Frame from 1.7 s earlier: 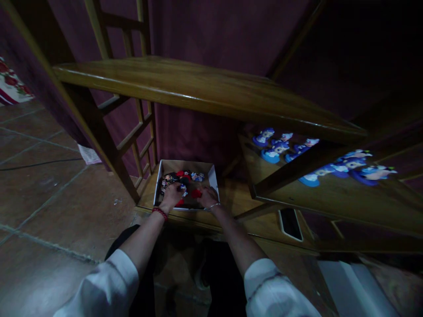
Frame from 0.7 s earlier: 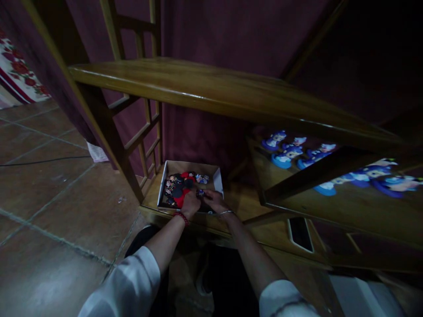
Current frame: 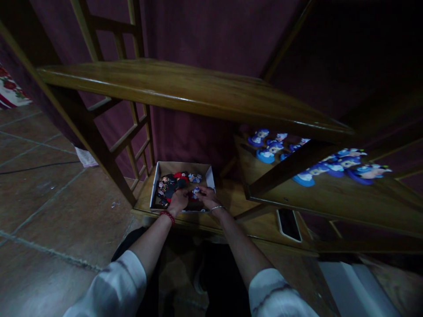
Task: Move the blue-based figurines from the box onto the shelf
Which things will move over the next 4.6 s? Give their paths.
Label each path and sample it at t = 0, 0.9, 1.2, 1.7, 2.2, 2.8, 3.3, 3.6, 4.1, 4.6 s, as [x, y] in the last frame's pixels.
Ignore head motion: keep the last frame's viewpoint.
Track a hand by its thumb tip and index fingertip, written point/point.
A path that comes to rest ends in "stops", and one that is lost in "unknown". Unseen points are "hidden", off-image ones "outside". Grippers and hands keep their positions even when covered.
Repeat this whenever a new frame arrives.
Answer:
left hand: [185, 198]/[190, 196] [186, 197]/[190, 195] [186, 197]/[190, 196] [189, 195]/[191, 192] [191, 191]/[192, 190] [191, 191]/[192, 190] [194, 191]/[194, 187] [196, 191]/[195, 188] stops

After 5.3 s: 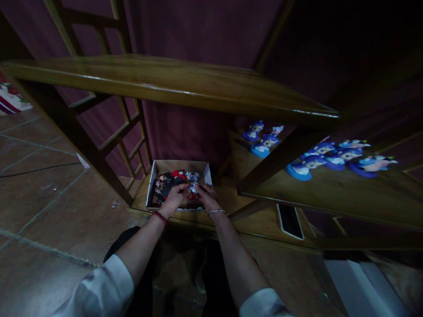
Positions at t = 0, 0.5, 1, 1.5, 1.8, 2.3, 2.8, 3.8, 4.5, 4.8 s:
left hand: [193, 190]/[193, 187] [192, 191]/[193, 190] [184, 200]/[190, 197] [188, 206]/[190, 211] [189, 205]/[190, 210] [188, 206]/[190, 210] [189, 205]/[191, 209] [185, 196]/[190, 198] stops
right hand: [196, 186]/[194, 185] [195, 186]/[194, 184] [195, 189]/[194, 182] [193, 192]/[190, 185] [193, 192]/[189, 186] [193, 193]/[190, 187] [192, 195]/[187, 189] [196, 194]/[186, 190] [196, 194]/[186, 190] [196, 197]/[188, 186]

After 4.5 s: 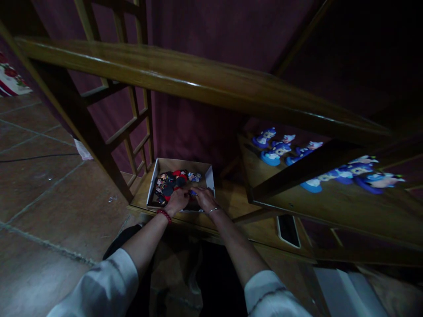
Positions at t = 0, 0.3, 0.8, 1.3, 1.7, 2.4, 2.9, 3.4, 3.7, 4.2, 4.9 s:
small purple and white figurine with red base: [193, 193] [194, 193] [194, 194] [194, 191] [195, 194] [198, 208] [225, 238] [287, 282] [326, 295] [388, 289] outside
left hand: [187, 196]/[191, 197] [187, 196]/[189, 198] [188, 197]/[191, 198] [188, 194]/[191, 193] [190, 199]/[191, 194] [198, 215]/[195, 208] [232, 262]/[226, 242] [292, 315]/[283, 285] [312, 309]/[307, 288] [366, 302]/[367, 283] [391, 254]/[404, 242]
right hand: [198, 196]/[188, 191] [198, 198]/[191, 187] [196, 199]/[190, 190] [195, 195]/[192, 188] [193, 198]/[192, 189] [200, 210]/[197, 202] [229, 242]/[223, 232] [295, 312]/[275, 276] outside/[320, 298] outside/[379, 283] outside/[419, 243]

